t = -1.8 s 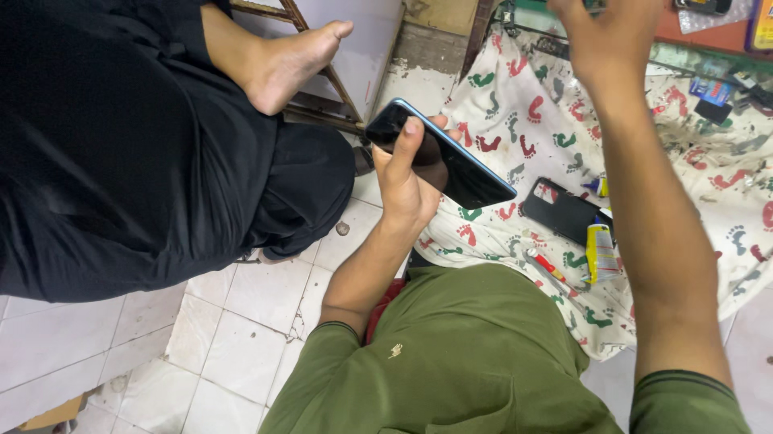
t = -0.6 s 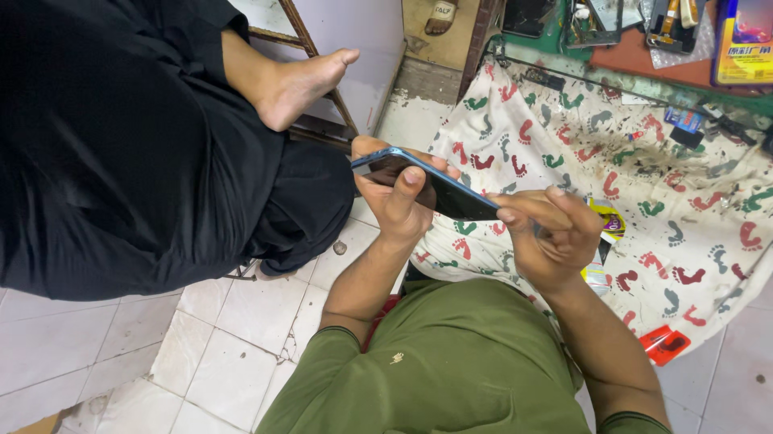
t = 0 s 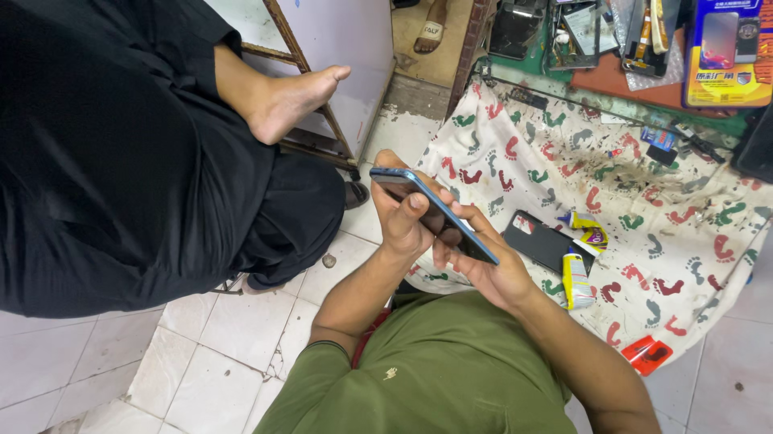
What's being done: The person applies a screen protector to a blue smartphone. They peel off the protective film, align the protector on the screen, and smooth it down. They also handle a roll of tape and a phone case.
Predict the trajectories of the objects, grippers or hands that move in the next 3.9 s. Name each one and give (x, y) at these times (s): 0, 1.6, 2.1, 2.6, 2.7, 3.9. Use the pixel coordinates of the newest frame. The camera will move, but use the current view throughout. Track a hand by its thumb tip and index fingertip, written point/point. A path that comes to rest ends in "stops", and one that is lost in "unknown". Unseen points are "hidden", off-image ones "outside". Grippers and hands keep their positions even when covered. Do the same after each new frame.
blue smartphone: (435, 215) (447, 208) (447, 183) (427, 165) (426, 155) (416, 212)
left hand: (418, 192)/(406, 175) (446, 190)/(457, 181) (437, 165)/(449, 161) (406, 152)/(412, 134) (400, 149)/(403, 127) (396, 215)/(399, 189)

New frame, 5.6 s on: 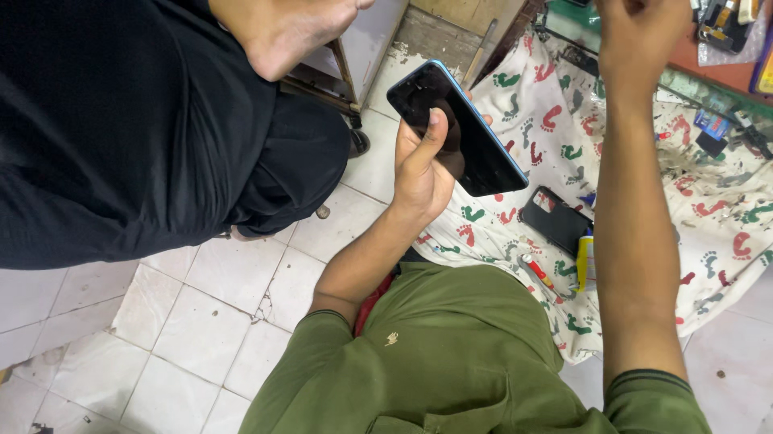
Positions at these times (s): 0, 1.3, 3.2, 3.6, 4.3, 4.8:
blue smartphone: (458, 129) (464, 161) (454, 142) (455, 140) (491, 170) (492, 169)
left hand: (433, 116)/(443, 92) (477, 170)/(462, 145) (465, 128)/(466, 105) (473, 132)/(469, 101) (509, 158)/(512, 130) (513, 157)/(513, 131)
right hand: outside/(608, 25) (524, 170)/(607, 128) unknown

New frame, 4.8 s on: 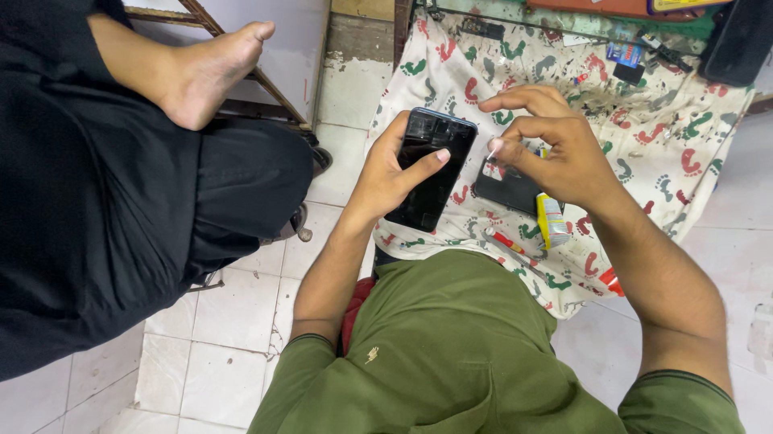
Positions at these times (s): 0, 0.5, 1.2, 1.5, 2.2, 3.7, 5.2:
blue smartphone: (429, 170) (442, 165) (449, 181) (446, 190) (435, 174) (436, 182) (459, 224)
left hand: (444, 155)/(440, 128) (446, 145)/(437, 120) (453, 158)/(443, 144) (457, 168)/(430, 165) (452, 159)/(422, 157) (448, 162)/(423, 159) (460, 230)/(507, 167)
right hand: (497, 151)/(504, 154) (525, 151)/(478, 115) (473, 219)/(465, 151) (442, 243)/(515, 153) (516, 208)/(540, 115) (537, 160)/(523, 124) (472, 189)/(460, 146)

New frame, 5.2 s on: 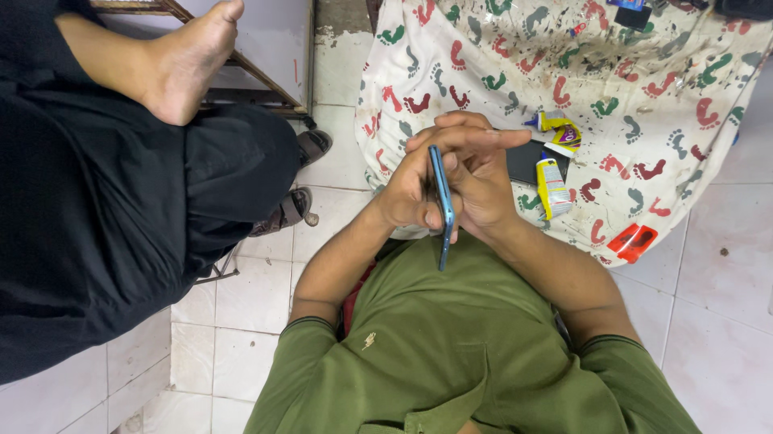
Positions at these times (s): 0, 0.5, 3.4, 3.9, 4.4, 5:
blue smartphone: (441, 205) (411, 201) (431, 158) (416, 159) (427, 133) (427, 133)
blue and white tape roll: hidden hidden hidden hidden outside (491, 168)
left hand: (437, 214)/(490, 138) (405, 166)/(474, 102) (443, 148)/(439, 125) (433, 154)/(395, 111) (436, 61)/outside (455, 189)/(456, 182)
right hand: (451, 166)/(440, 117) (448, 137)/(457, 87) unknown

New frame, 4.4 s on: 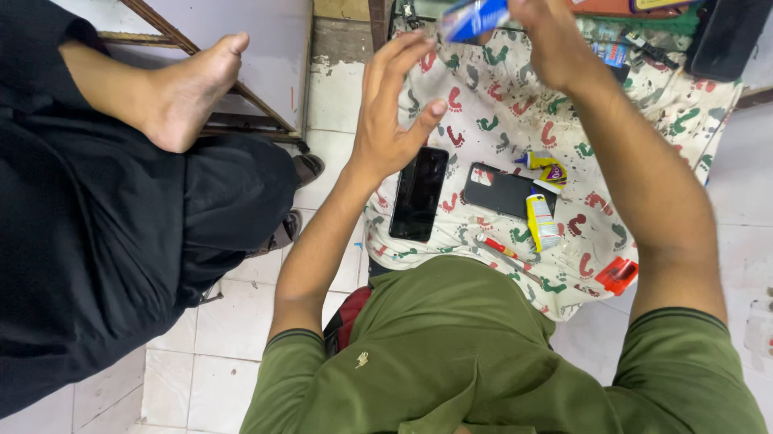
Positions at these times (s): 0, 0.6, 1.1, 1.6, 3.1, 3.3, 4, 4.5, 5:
blue and white tape roll: (476, 18) (489, 202) (462, 216) (479, 211) (462, 218) (460, 221) (462, 220) (452, 219) (456, 223)
left hand: (441, 107)/(424, 51) (455, 222)/(456, 215) (460, 222)/(447, 215) (452, 219)/(456, 215) (455, 228)/(455, 209) (440, 231)/(448, 216) (438, 222)/(435, 217) (442, 227)/(439, 215) (424, 218)/(433, 216)
right hand: (510, 4)/(489, 3) (523, 174)/(481, 201) (484, 220)/(471, 208) (520, 196)/(501, 198) (477, 227)/(480, 214) (488, 227)/(482, 220) (498, 222)/(478, 212) (477, 229)/(477, 214) (487, 232)/(481, 223)

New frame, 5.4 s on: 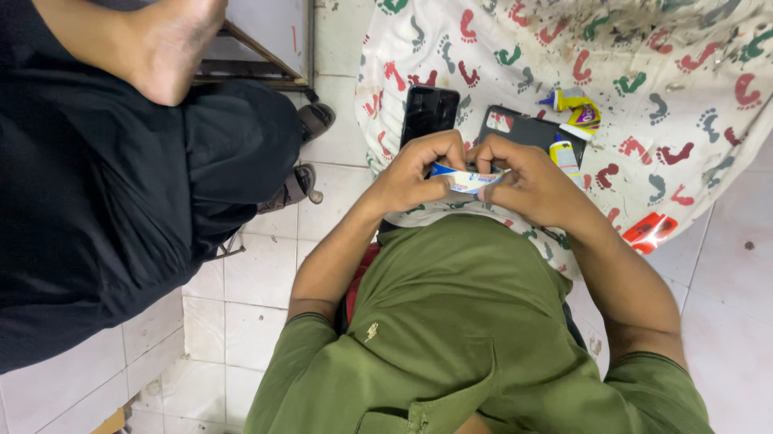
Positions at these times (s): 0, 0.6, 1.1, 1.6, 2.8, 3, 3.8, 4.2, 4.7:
blue and white tape roll: (467, 178) (466, 178) (473, 175) (463, 179) (467, 173) (468, 176) (484, 175) (480, 174) (496, 183)
left hand: (450, 185)/(451, 174) (455, 182)/(463, 175) (427, 174)/(433, 165) (438, 180)/(432, 168) (471, 185)/(454, 167) (470, 188)/(453, 173) (435, 175)/(441, 173) (468, 185)/(460, 176) (458, 202)/(481, 177)
right hand: (488, 193)/(489, 176) (496, 180)/(493, 172) (522, 178)/(501, 175) (503, 186)/(489, 172) (483, 178)/(491, 163) (501, 173)/(495, 166) (539, 163)/(512, 172) (503, 169)/(506, 173) (538, 163)/(516, 182)

